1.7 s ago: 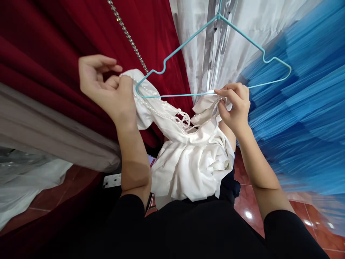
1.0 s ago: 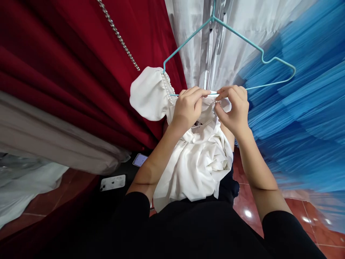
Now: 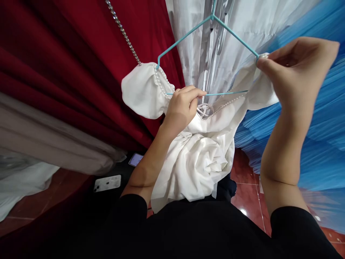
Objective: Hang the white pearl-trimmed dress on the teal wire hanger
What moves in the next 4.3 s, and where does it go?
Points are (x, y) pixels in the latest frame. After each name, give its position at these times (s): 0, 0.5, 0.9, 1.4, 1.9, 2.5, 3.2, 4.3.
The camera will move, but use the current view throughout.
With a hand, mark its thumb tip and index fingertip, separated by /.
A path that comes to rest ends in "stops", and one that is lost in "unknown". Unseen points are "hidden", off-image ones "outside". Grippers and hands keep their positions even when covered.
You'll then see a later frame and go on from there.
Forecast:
white pearl-trimmed dress: (197, 144) (198, 143) (194, 143) (195, 143) (199, 145) (199, 145) (198, 146) (187, 146)
left hand: (194, 97)/(207, 98) (194, 97)/(206, 98) (157, 74)/(157, 62) (154, 94)/(146, 95) (193, 93)/(194, 92) (187, 95)/(191, 94) (190, 96)/(196, 94) (142, 50)/(131, 63)
right hand: (263, 62)/(264, 63) (205, 100)/(201, 92) (208, 97)/(201, 94) (208, 98)/(199, 93) (209, 100)/(201, 92) (271, 66)/(270, 61) (244, 103)/(242, 101) (221, 96)/(220, 96)

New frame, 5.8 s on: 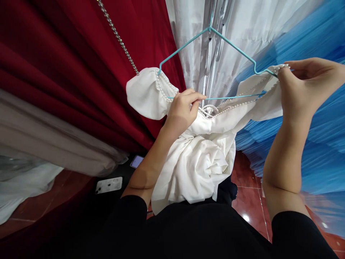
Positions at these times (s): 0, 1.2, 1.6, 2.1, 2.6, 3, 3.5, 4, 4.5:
white pearl-trimmed dress: (198, 146) (197, 146) (193, 147) (194, 149) (196, 148) (197, 148) (197, 149) (196, 148) (192, 149)
left hand: (197, 100)/(207, 102) (176, 85)/(176, 75) (133, 73)/(135, 60) (185, 107)/(186, 107) (191, 99)/(196, 98) (188, 100)/(194, 98) (192, 101)/(197, 100) (192, 101)/(198, 100) (143, 99)/(141, 106)
right hand: (280, 72)/(279, 64) (210, 99)/(205, 99) (209, 98)/(206, 99) (207, 98)/(203, 97) (243, 77)/(249, 66) (255, 75)/(256, 72) (264, 104)/(267, 102) (216, 101)/(214, 99) (221, 101)/(219, 100)

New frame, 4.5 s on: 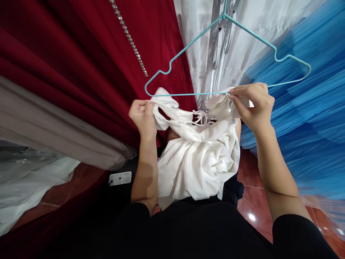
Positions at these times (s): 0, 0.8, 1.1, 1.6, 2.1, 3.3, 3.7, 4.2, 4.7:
teal wire hanger: (223, 60) (223, 61) (223, 60) (217, 60) (216, 60) (220, 59) (215, 59) (219, 60) (216, 59)
left hand: (150, 97)/(149, 104) (206, 92)/(211, 94) (207, 97)/(214, 99) (202, 98)/(210, 100) (201, 98)/(209, 99) (153, 73)/(152, 57) (160, 95)/(159, 93) (196, 95)/(199, 94) (193, 97)/(195, 98)
right hand: (230, 97)/(228, 96) (227, 99)/(226, 98) (240, 106)/(242, 105) (312, 69)/(317, 70) unknown

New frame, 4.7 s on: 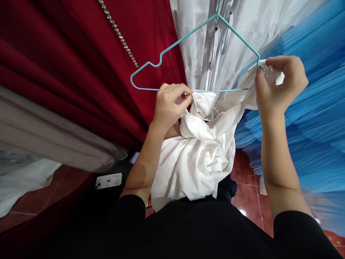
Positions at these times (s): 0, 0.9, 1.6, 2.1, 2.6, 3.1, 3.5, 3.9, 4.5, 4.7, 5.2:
left hand: (189, 96)/(191, 96) (189, 96)/(193, 96) (143, 89)/(140, 93) (157, 59)/(151, 54) (200, 84)/(203, 88) (195, 97)/(204, 98) (196, 98)/(205, 99) (197, 97)/(205, 98) (156, 69)/(155, 57) (132, 52)/(136, 48) (179, 106)/(175, 106)
right hand: (261, 71)/(263, 65) (231, 102)/(231, 102) (221, 99)/(221, 98) (221, 102)/(221, 101) (220, 102)/(220, 101) (281, 91)/(283, 93) (271, 61)/(276, 63) (221, 96)/(216, 89) (211, 99)/(203, 94) (213, 99)/(205, 94) (210, 101)/(200, 92)

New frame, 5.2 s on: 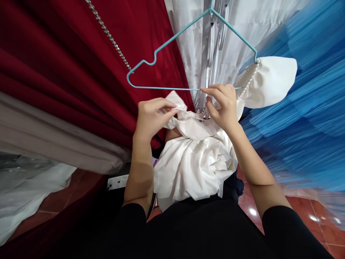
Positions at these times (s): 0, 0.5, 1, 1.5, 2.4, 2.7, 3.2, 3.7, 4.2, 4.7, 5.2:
teal wire hanger: (208, 55) (212, 55) (206, 57) (213, 56) (217, 56) (217, 56) (217, 56) (213, 56) stops
left hand: (179, 107)/(175, 107) (195, 94)/(195, 93) (189, 93)/(192, 93) (196, 94)/(199, 95) (157, 108)/(156, 104) (129, 79)/(126, 74) (195, 84)/(196, 83) (194, 95)/(205, 96) stops
right hand: (210, 99)/(200, 91) (228, 91)/(225, 75) (277, 60)/(274, 53) (254, 100)/(257, 98) (222, 93)/(219, 89) (223, 95)/(220, 91) (223, 95)/(222, 94) (274, 90)/(276, 92) (280, 46)/(281, 49) (270, 61)/(265, 54) (211, 95)/(205, 84)

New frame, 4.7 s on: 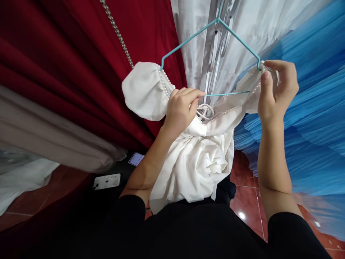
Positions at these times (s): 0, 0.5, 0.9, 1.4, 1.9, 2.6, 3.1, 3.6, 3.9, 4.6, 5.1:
teal wire hanger: (214, 62) (216, 61) (217, 63) (217, 63) (215, 61) (206, 61) (209, 60) (215, 61) (216, 62) (219, 62) (219, 62)
left hand: (194, 98)/(205, 99) (197, 97)/(206, 98) (164, 77)/(163, 64) (133, 69)/(135, 67) (187, 101)/(195, 98) (186, 96)/(191, 96) (186, 96)/(193, 96) (195, 99)/(201, 98) (182, 109)/(186, 107) (174, 48)/(163, 48) (202, 95)/(211, 98)
right hand: (268, 72)/(264, 65) (212, 99)/(207, 87) (210, 100)/(201, 96) (211, 101)/(203, 97) (207, 102)/(199, 93) (253, 74)/(252, 72) (274, 86)/(277, 88) (218, 100)/(216, 97) (223, 98)/(219, 96) (225, 100)/(218, 100) (233, 103)/(232, 101)

